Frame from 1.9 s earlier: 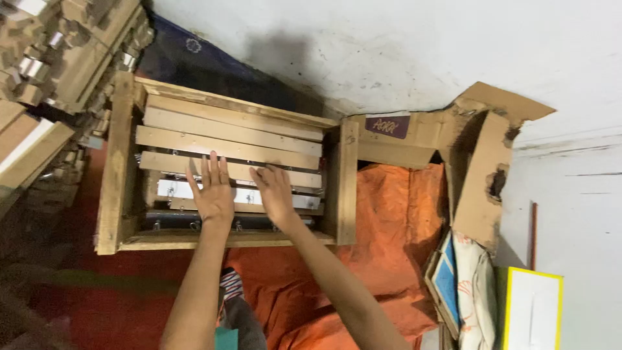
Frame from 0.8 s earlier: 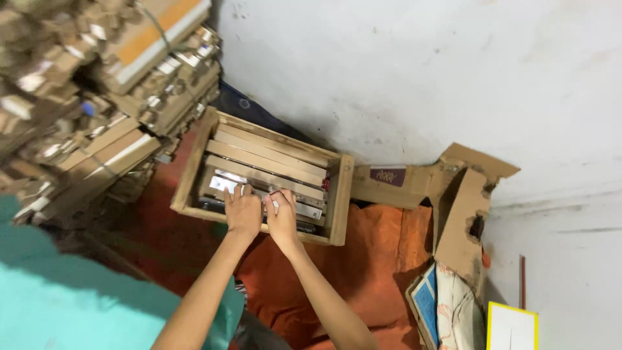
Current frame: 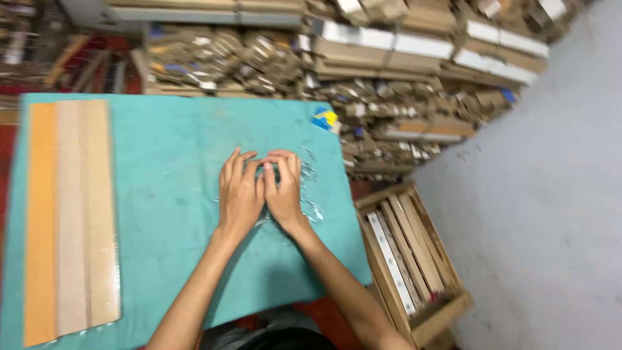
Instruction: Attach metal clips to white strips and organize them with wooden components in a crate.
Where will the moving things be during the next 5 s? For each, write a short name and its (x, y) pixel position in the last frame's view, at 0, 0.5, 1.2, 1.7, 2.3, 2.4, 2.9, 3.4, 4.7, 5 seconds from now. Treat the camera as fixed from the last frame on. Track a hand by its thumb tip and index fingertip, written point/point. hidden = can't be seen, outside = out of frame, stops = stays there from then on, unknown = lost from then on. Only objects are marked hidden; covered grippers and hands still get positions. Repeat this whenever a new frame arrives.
white-faced wooden strip: (101, 212) (101, 212) (103, 210) (179, 179) (180, 164) (180, 165) (192, 171) (189, 171) (151, 160) (143, 165)
left hand: (262, 176)/(261, 166) (96, 187)/(67, 167) (85, 185)/(81, 163) (176, 172)/(168, 142) (171, 164)/(179, 143) (175, 167)/(180, 143) (182, 179)/(187, 152) (171, 175)/(187, 151) (143, 162)/(148, 149) (132, 162)/(141, 154)
right hand: (267, 165)/(263, 164) (121, 185)/(118, 183) (104, 178)/(117, 178) (193, 141)/(190, 147) (200, 129)/(195, 135) (201, 129)/(194, 134) (213, 137)/(197, 138) (213, 137)/(200, 138) (209, 136)/(207, 137) (232, 131)/(266, 134)

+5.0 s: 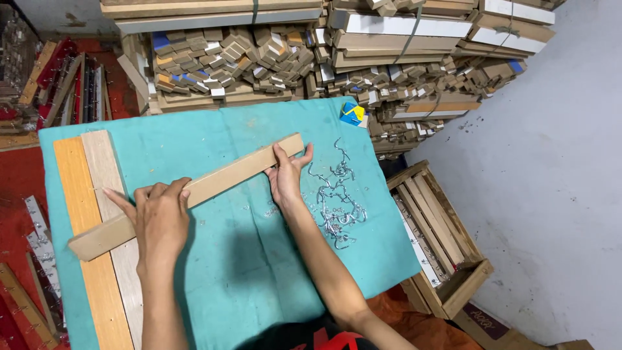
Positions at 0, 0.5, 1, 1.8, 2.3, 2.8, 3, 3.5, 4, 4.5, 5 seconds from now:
white-faced wooden strip: (192, 193) (174, 205) (175, 202) (177, 223) (167, 227) (166, 227) (161, 229) (177, 209) (176, 197) (245, 136) (185, 163)
left hand: (185, 194)/(190, 183) (226, 195)/(211, 176) (237, 189)/(223, 173) (243, 199)/(237, 186) (239, 189)/(237, 191) (244, 218)/(231, 190) (226, 222)/(209, 197) (201, 212)/(189, 199) (180, 192)/(188, 192) (259, 154)/(227, 124) (224, 163)/(194, 135)
right hand: (277, 146)/(305, 142) (295, 152)/(295, 141) (314, 171)/(316, 172) (306, 160)/(309, 153) (284, 184)/(279, 170) (282, 201)/(276, 176) (282, 198)/(275, 174) (283, 175)/(285, 159) (290, 161)/(282, 154) (253, 165)/(246, 150) (231, 200)/(221, 172)

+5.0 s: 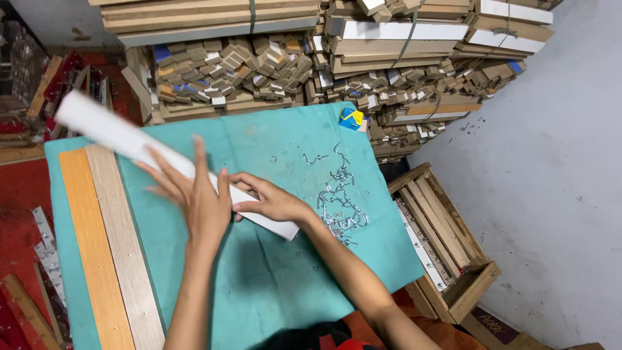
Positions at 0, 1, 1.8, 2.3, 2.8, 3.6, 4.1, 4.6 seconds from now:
white-faced wooden strip: (185, 172) (169, 218) (168, 219) (166, 220) (169, 219) (174, 226) stops
metal hook clip: (314, 158) (308, 154) (283, 164) (283, 166) (283, 167) (282, 169) hidden hidden
left hand: (222, 171)/(193, 144) (248, 189)/(233, 172) (255, 188)/(235, 172) (256, 188)/(235, 173) (255, 189)/(236, 173) (259, 189)/(240, 176) (258, 187)/(237, 174) (256, 186)/(235, 174)
right hand: (230, 208)/(220, 180) (308, 159)/(309, 160) (284, 168)/(283, 166) (287, 169)/(285, 173) (287, 170)/(286, 177) (290, 169)/(291, 176) (284, 163)/(283, 165) (273, 167)/(270, 166)

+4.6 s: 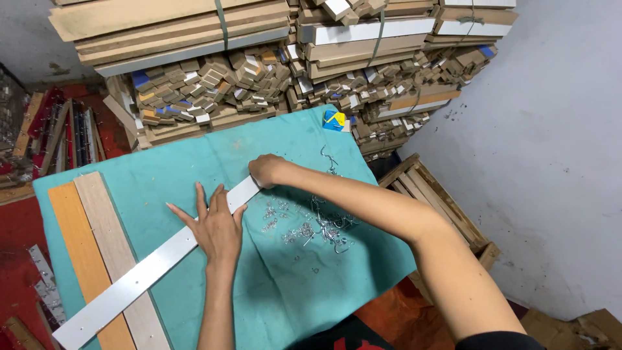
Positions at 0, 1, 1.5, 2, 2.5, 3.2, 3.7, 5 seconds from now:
white-faced wooden strip: (168, 254) (171, 241) stops
metal hook clip: hidden hidden (311, 202) (273, 189) (257, 194) (241, 194) (239, 194) hidden
left hand: (246, 200)/(224, 191) (234, 199)/(212, 188) (236, 198)/(213, 188) (239, 200)/(217, 188) (238, 199)/(217, 187) (236, 198)/(214, 188) stops
right hand: (262, 179)/(259, 178) (290, 176)/(289, 172) (317, 197)/(311, 199) (277, 195)/(267, 200) (253, 207)/(260, 207) (246, 193)/(246, 198) (243, 195)/(247, 204) (240, 198)/(242, 201)

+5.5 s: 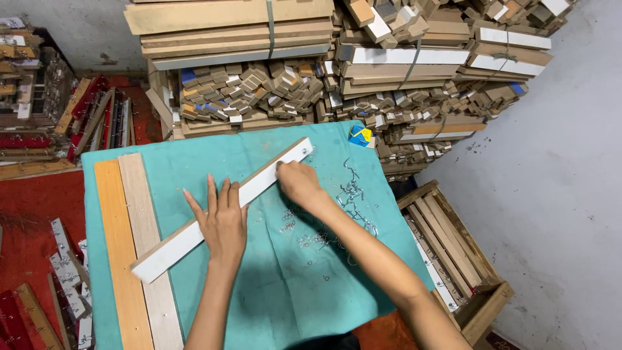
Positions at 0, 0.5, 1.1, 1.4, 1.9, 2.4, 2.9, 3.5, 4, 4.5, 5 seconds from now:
metal hook clip: hidden hidden hidden hidden (322, 198) (258, 183) (258, 190) (254, 191) (256, 190) (259, 192) (262, 194)
right hand: (285, 177)/(284, 178) (287, 181)/(299, 169) (305, 196)/(306, 190) (315, 200)/(314, 200) (322, 203)/(321, 201) (261, 180)/(258, 176) (261, 195)/(263, 197) (259, 195)/(259, 200) (261, 197)/(260, 203) (258, 192)/(263, 196) (252, 198)/(256, 199)

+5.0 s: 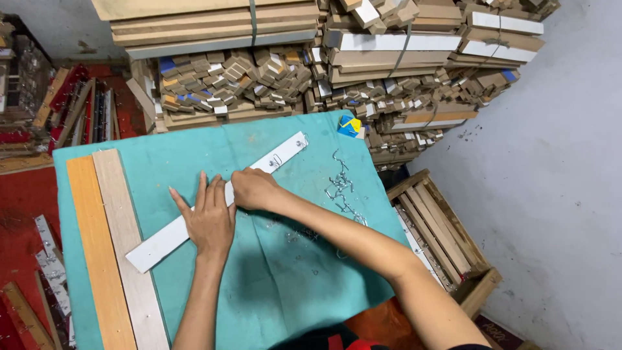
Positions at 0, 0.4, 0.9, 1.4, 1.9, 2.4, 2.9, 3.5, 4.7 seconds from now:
white-faced wooden strip: (221, 200) (221, 204) (242, 198) (239, 199) (245, 186) (250, 183) (249, 183) (251, 182) (259, 185)
metal hook clip: (245, 194) (247, 197) (268, 182) stops
metal hook clip: hidden hidden hidden (297, 178) (241, 207) (241, 207) (239, 208) hidden (236, 212)
left hand: (237, 199)/(223, 183) (234, 198)/(225, 185) (256, 205)/(237, 187) (228, 234)/(205, 222) (226, 221)/(209, 212) (234, 213)/(214, 208) (235, 210)/(214, 207) (235, 207)/(217, 209) (237, 216)/(215, 212)
right hand: (239, 194)/(244, 195) (235, 199)/(247, 197) (338, 180)/(332, 175) (306, 176)/(301, 177) (249, 207)/(248, 222) (246, 206)/(249, 211) (245, 207)/(248, 213) (245, 206)/(246, 213) (267, 187)/(273, 182)

